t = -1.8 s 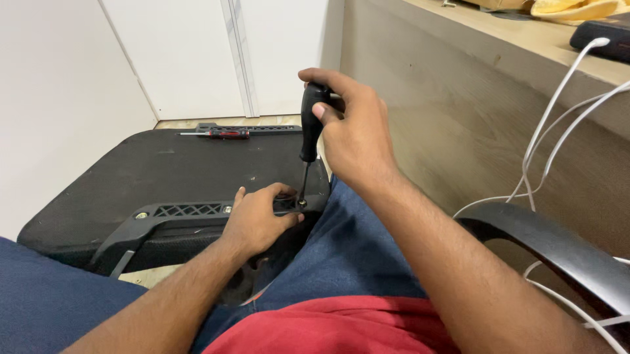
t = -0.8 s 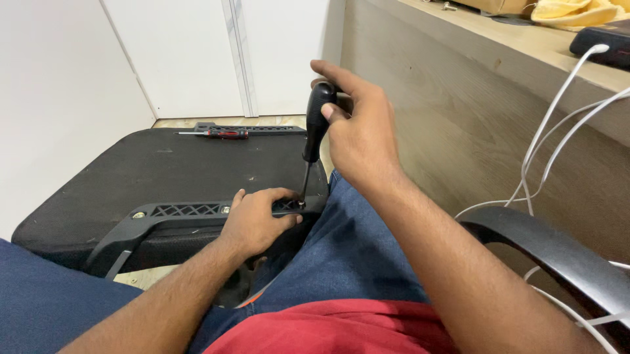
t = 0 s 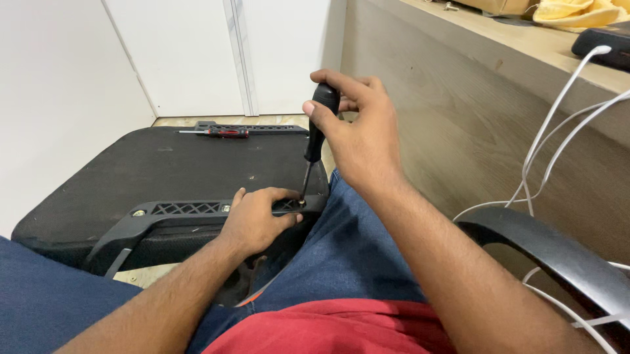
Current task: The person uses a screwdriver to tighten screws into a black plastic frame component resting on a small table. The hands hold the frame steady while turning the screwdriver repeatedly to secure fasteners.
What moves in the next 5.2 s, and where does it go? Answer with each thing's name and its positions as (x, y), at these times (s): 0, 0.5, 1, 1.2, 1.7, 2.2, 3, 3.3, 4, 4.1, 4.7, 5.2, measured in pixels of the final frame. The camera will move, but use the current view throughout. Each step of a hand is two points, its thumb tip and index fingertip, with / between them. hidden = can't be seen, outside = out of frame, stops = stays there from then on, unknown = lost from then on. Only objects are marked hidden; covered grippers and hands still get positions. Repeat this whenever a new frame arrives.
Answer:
right hand: (311, 110)/(315, 79) (331, 112)/(323, 75) (348, 112)/(340, 78) (329, 101)/(338, 76) (326, 109)/(322, 77) (327, 109)/(325, 79) (326, 109)/(324, 78) (322, 106)/(320, 78) (315, 97)/(308, 78) (312, 99)/(304, 80) (309, 104)/(320, 78) (307, 104)/(306, 76)

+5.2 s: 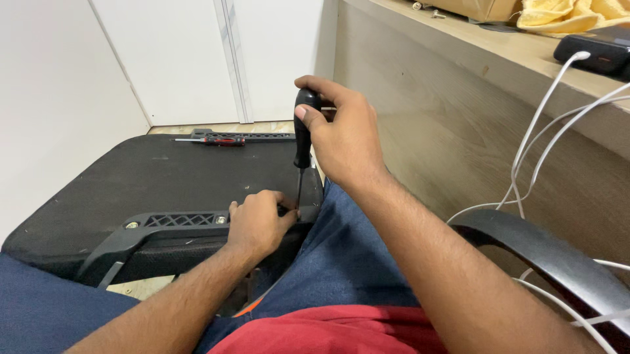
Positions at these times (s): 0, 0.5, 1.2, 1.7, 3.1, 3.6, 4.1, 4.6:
black-handled screwdriver: (303, 147) (308, 147) (307, 144) (304, 144) (313, 144) (302, 143) (318, 147) (361, 178)
left hand: (296, 215)/(290, 211) (289, 219)/(291, 210) (281, 219)/(288, 204) (288, 228)/(290, 204) (289, 229)/(290, 204) (284, 235)/(290, 202) (288, 213)/(291, 203) (288, 205)/(292, 204)
right hand: (300, 110)/(298, 82) (312, 116)/(313, 83) (319, 106)/(314, 68) (315, 103)/(305, 71) (315, 106)/(318, 71) (310, 109)/(295, 76) (331, 114)/(333, 79) (402, 153)/(409, 152)

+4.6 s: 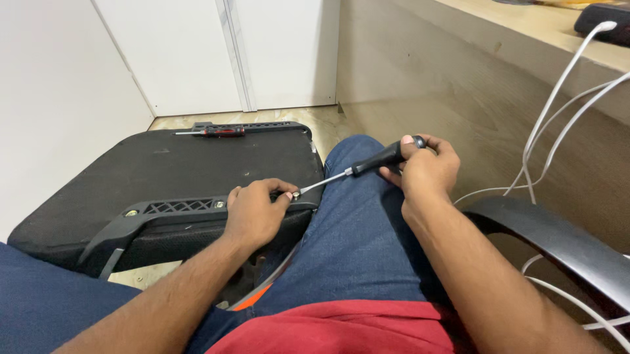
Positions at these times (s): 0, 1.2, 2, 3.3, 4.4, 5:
black-handled screwdriver: (364, 166) (372, 165) (339, 147) (321, 146) (301, 144) (303, 143)
small metal screw: (295, 195) (296, 194) (294, 217) (298, 213) (299, 209) (299, 208)
left hand: (290, 194)/(294, 193) (292, 193)/(292, 192) (294, 224)/(293, 202) (297, 218)/(295, 208) (299, 212)/(294, 207) (299, 211)/(296, 206)
right hand: (406, 139)/(413, 138) (418, 144)/(417, 141) (365, 105)/(370, 85) (334, 111)/(333, 78) (301, 107)/(293, 80) (306, 102)/(295, 78)

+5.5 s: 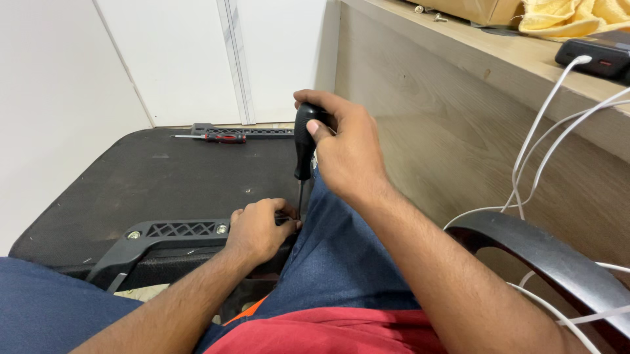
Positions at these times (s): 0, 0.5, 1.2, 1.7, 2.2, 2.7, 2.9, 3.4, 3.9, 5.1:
black-handled screwdriver: (304, 160) (305, 160) (303, 162) (307, 163) (304, 162) (306, 161) (307, 161) (310, 160) (307, 161) (337, 158)
right hand: (306, 118)/(295, 89) (308, 117)/(297, 87) (294, 130)/(298, 108) (301, 127)/(305, 99) (298, 130)/(301, 107) (292, 120)/(297, 96) (313, 123)/(305, 95) (314, 125)/(311, 98) (310, 124)/(304, 102) (340, 130)/(362, 97)

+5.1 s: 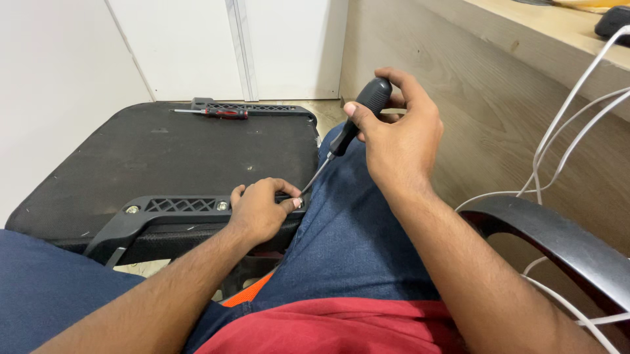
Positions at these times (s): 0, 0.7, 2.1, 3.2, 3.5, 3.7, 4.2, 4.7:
black-handled screwdriver: (346, 137) (335, 142) (322, 136) (311, 135) stops
right hand: (351, 106)/(376, 72) (340, 117)/(354, 71) (320, 93)/(330, 65) (301, 90)/(305, 67) (319, 81)/(308, 56) (307, 90)/(313, 67) (306, 88)/(311, 67) (304, 92)/(309, 69)

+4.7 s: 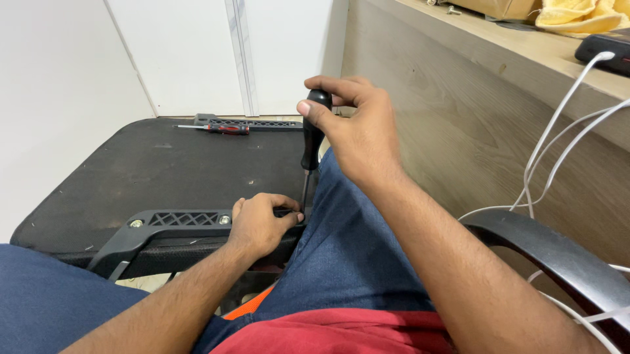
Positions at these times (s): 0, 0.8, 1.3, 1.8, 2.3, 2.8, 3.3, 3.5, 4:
right hand: (305, 110)/(309, 88) (324, 106)/(315, 81) (322, 107)/(313, 77) (316, 107)/(305, 76) (325, 107)/(315, 79) (324, 111)/(319, 82) (327, 115)/(326, 89) (331, 112)/(324, 80) (319, 107)/(306, 79)

